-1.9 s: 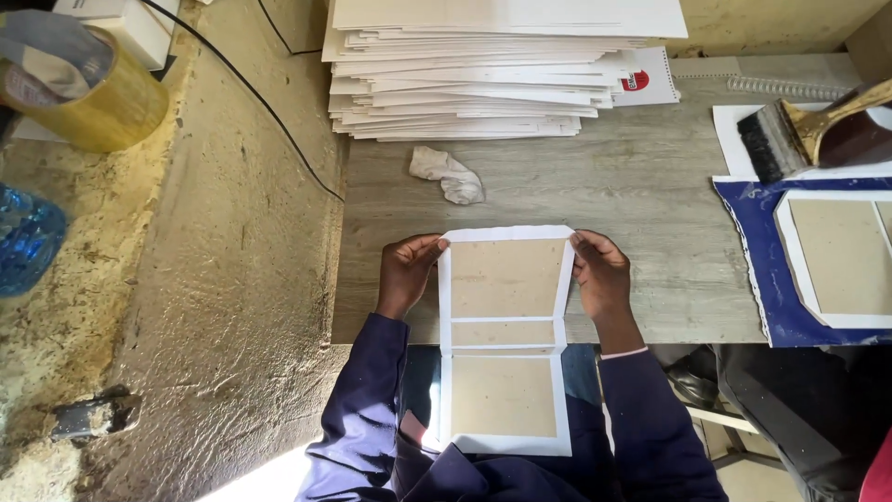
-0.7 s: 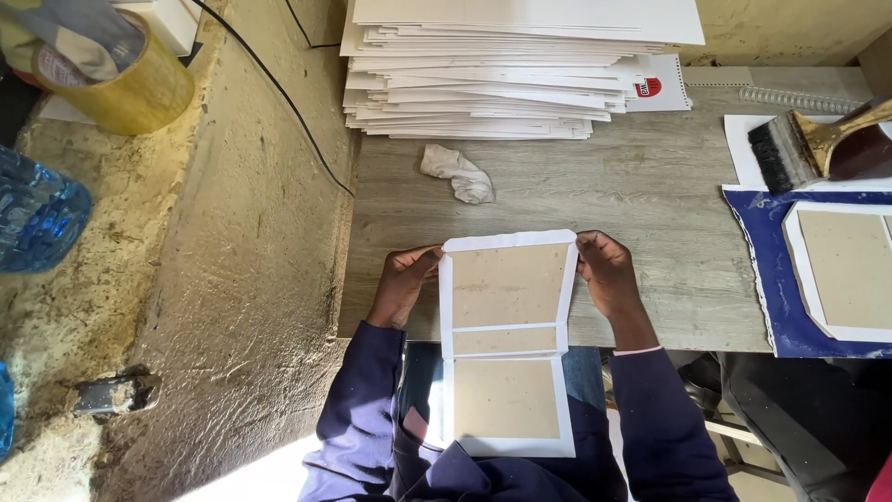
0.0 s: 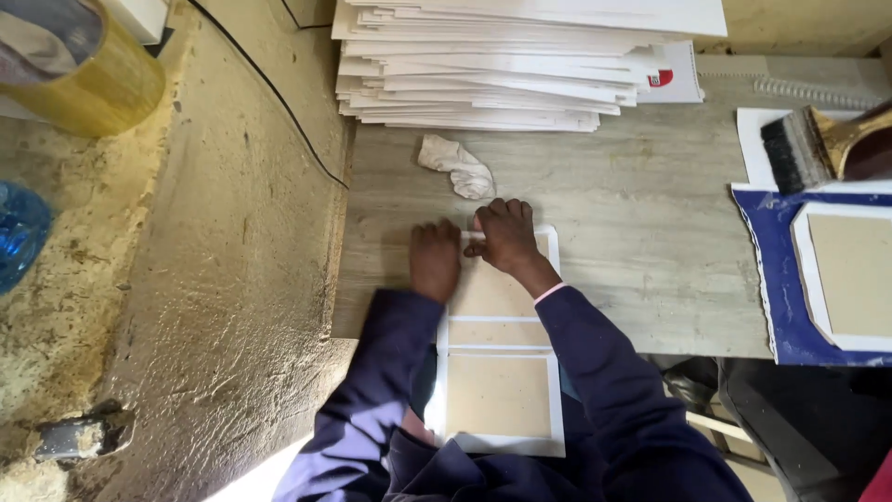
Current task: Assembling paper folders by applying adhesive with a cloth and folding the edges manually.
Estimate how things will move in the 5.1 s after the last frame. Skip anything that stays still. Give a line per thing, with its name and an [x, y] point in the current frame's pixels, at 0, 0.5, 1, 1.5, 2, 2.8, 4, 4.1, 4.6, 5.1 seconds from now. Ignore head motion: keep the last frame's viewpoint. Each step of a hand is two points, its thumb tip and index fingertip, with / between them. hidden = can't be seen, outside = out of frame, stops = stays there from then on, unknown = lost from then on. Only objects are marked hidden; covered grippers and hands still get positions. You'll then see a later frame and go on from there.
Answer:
white paper folder with cardboard panels: [499, 335] [503, 337] [503, 338] [501, 339] [502, 338] [485, 239] [484, 234] [485, 236] [484, 240] [483, 244]
crumpled white cloth: [459, 166] [459, 166] [448, 165] [444, 207] [603, 226] [592, 264] [562, 212] [582, 217] [626, 204] [619, 195]
left hand: [451, 244]/[456, 235] [466, 252]/[467, 235] [474, 256]/[479, 239] [484, 273]/[489, 263] [439, 317]/[433, 318] [482, 326]/[455, 244] [486, 250]/[454, 217] stops
right hand: [474, 251]/[481, 227] [484, 271]/[491, 238] [460, 199]/[453, 188] [464, 242]/[466, 241] [611, 267]/[610, 264] [595, 303]/[594, 296] [514, 242]/[514, 244] [546, 247]/[546, 249] [571, 213]/[571, 215] [564, 194]/[571, 200]

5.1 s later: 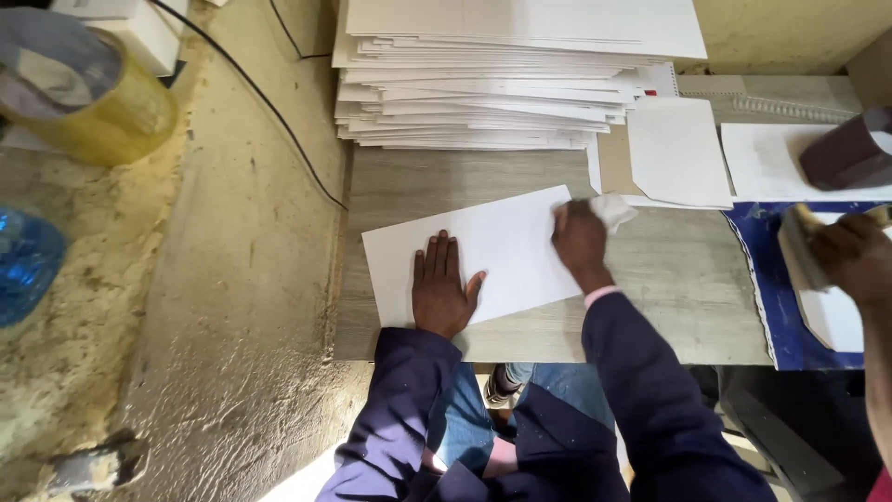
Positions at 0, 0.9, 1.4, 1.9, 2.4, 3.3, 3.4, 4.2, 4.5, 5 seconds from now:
crumpled white cloth: [610, 212] [618, 241] [620, 232] [620, 227] [594, 215] [587, 276] [582, 269] [533, 206] [491, 275] [478, 208]
left hand: [485, 272]/[454, 241] [485, 272]/[454, 242] [482, 272]/[452, 241] [483, 271]/[451, 241] [481, 271]/[450, 241] [482, 270]/[450, 241] [483, 273]/[451, 241] [432, 266]/[427, 239] [424, 264]/[423, 235] [435, 271]/[442, 255]
right hand: [558, 212]/[565, 218] [570, 244]/[578, 248] [577, 236]/[580, 241] [569, 229]/[579, 234] [526, 209]/[528, 214] [536, 289]/[542, 293] [515, 286]/[514, 282] [477, 210]/[479, 211] [450, 329]/[460, 328] [439, 244]/[444, 248]

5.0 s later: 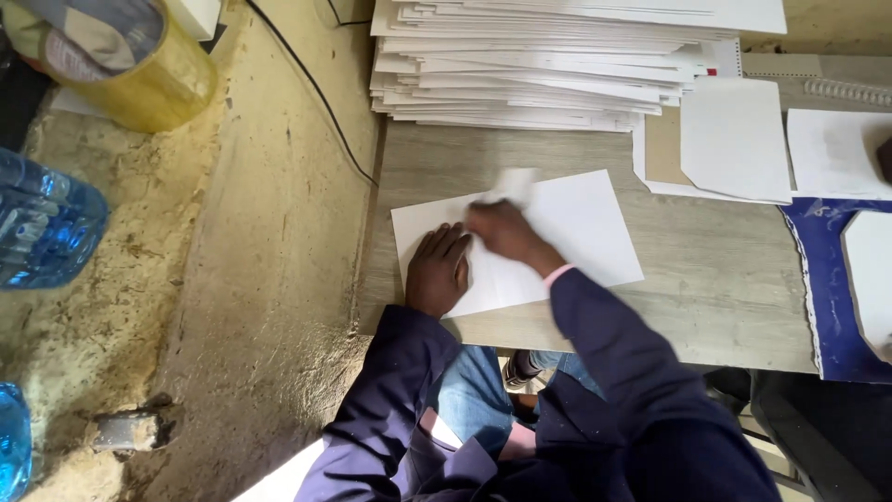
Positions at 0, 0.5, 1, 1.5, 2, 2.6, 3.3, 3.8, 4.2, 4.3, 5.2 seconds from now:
crumpled white cloth: [511, 190] [616, 224] [533, 192] [448, 245] [461, 250] [439, 245] [422, 196] [400, 221] [499, 284] [488, 281] [559, 202]
left hand: [464, 253]/[472, 237] [465, 255]/[469, 239] [485, 274]/[493, 253] [433, 312]/[427, 282] [447, 286]/[455, 276] [425, 268]/[428, 267] [419, 217]/[409, 218] [398, 246]/[390, 248] [511, 298]/[502, 311] [475, 275]/[475, 268] [475, 273]/[441, 242]
right hand: [468, 224]/[473, 229] [563, 251]/[565, 250] [467, 199]/[470, 203] [442, 298]/[436, 291] [464, 351]/[472, 295] [474, 353]/[487, 294] [475, 350]/[490, 293] [479, 351]/[492, 300] [505, 319]/[497, 288] [500, 305]/[496, 288] [555, 208]/[557, 197]

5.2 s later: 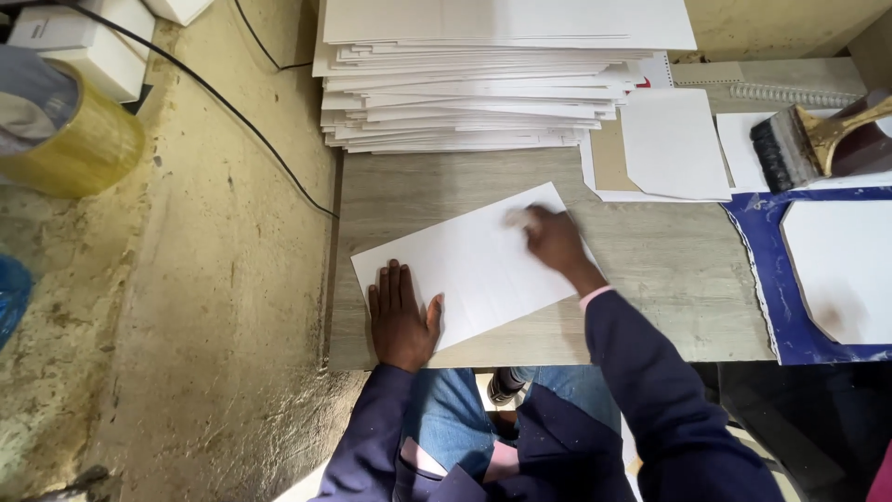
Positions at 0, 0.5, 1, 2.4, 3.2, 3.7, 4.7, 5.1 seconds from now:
crumpled white cloth: [517, 219] [578, 255] [546, 219] [603, 260] [520, 323] [557, 288] [449, 326] [447, 354]
left hand: [441, 296]/[405, 269] [440, 297]/[404, 269] [438, 300]/[403, 271] [442, 301]/[409, 272] [435, 304]/[404, 274] [435, 304]/[405, 274] [464, 346]/[445, 287] [449, 370]/[447, 312]
right hand: [514, 225]/[515, 214] [581, 272]/[590, 263] [543, 227]/[553, 214] [600, 267]/[614, 264] [539, 341]/[510, 302] [566, 305]/[559, 273] [465, 333]/[440, 301] [447, 375]/[450, 313]

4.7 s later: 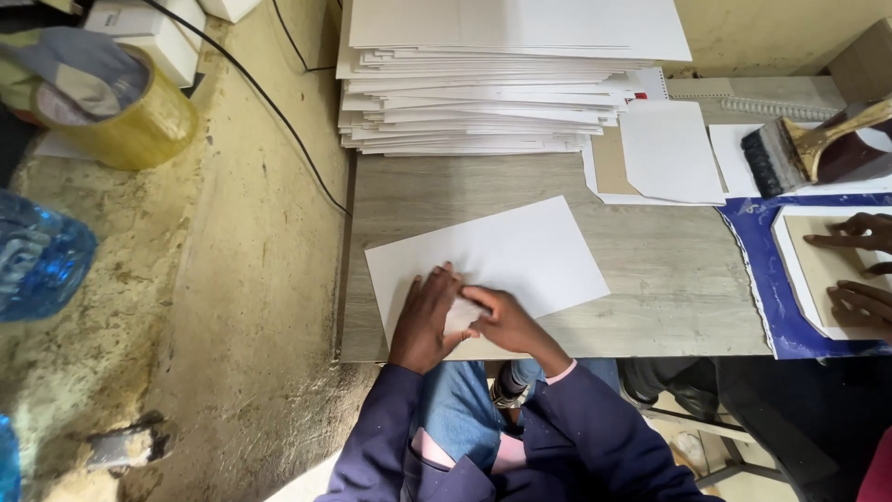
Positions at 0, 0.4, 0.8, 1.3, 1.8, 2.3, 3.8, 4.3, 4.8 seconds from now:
white paper folder with cardboard panels: [486, 276] [494, 281] [501, 291] [557, 287] outside [484, 13] stops
crumpled white cloth: [464, 314] [464, 344] [408, 291] [381, 289] [378, 287] [379, 281] [491, 197] stops
white paper folder with cardboard panels: [654, 152] [654, 152] [654, 152] [654, 152] [654, 152] [657, 155] [541, 360] [522, 340] [544, 325]
left hand: [477, 335]/[459, 277] [463, 359]/[461, 302] [404, 294]/[398, 262] [376, 294]/[380, 272] [380, 298]/[380, 271] [383, 292]/[381, 274] [495, 378]/[492, 367] [512, 356]/[515, 351] [513, 346]/[512, 319]
right hand: [478, 324]/[454, 292] [462, 362]/[464, 303] [463, 368]/[461, 318] [580, 306]/[567, 284] outside [619, 151]/[614, 168] [607, 364]/[585, 332] [580, 305]/[568, 292] [607, 306]/[577, 299]

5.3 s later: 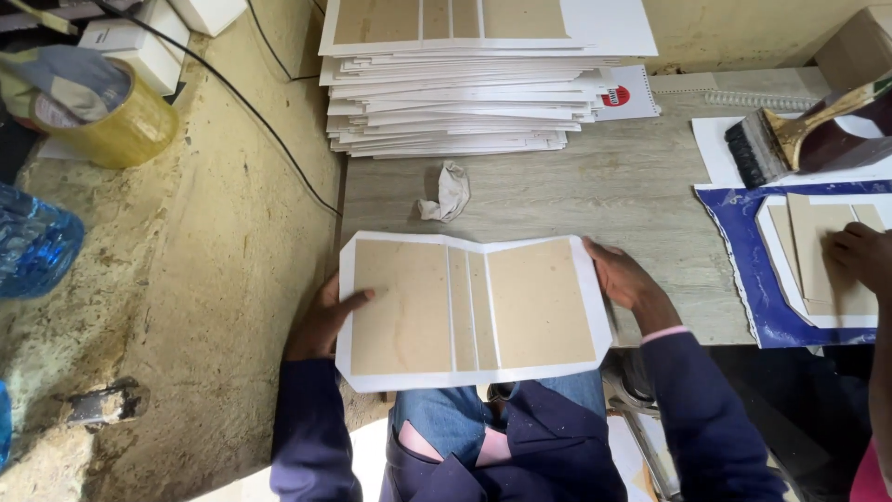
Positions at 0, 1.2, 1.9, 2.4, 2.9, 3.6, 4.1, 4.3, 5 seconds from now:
crumpled white cloth: [447, 194] [447, 194] [447, 194] [447, 194] [447, 194] [552, 190] [531, 163] stops
white paper folder with cardboard panels: [471, 308] [486, 294] [488, 295] [485, 291] [484, 292] [484, 292] [486, 304] [485, 335] [511, 285]
left hand: [377, 292]/[365, 265] [468, 251]/[468, 243] [464, 255]/[460, 242] [434, 253]/[431, 246] [425, 261]/[415, 229] [417, 258]/[418, 246] [448, 386]/[448, 373] [409, 348]/[396, 342] [472, 373]/[451, 329]
right hand: [582, 236]/[565, 247] [480, 254]/[491, 227] [482, 259]/[509, 236] [506, 251]/[532, 228] [527, 240]/[536, 239] [573, 230]/[571, 224] [504, 251]/[518, 244] [501, 289]/[526, 275] [545, 212]/[531, 200]

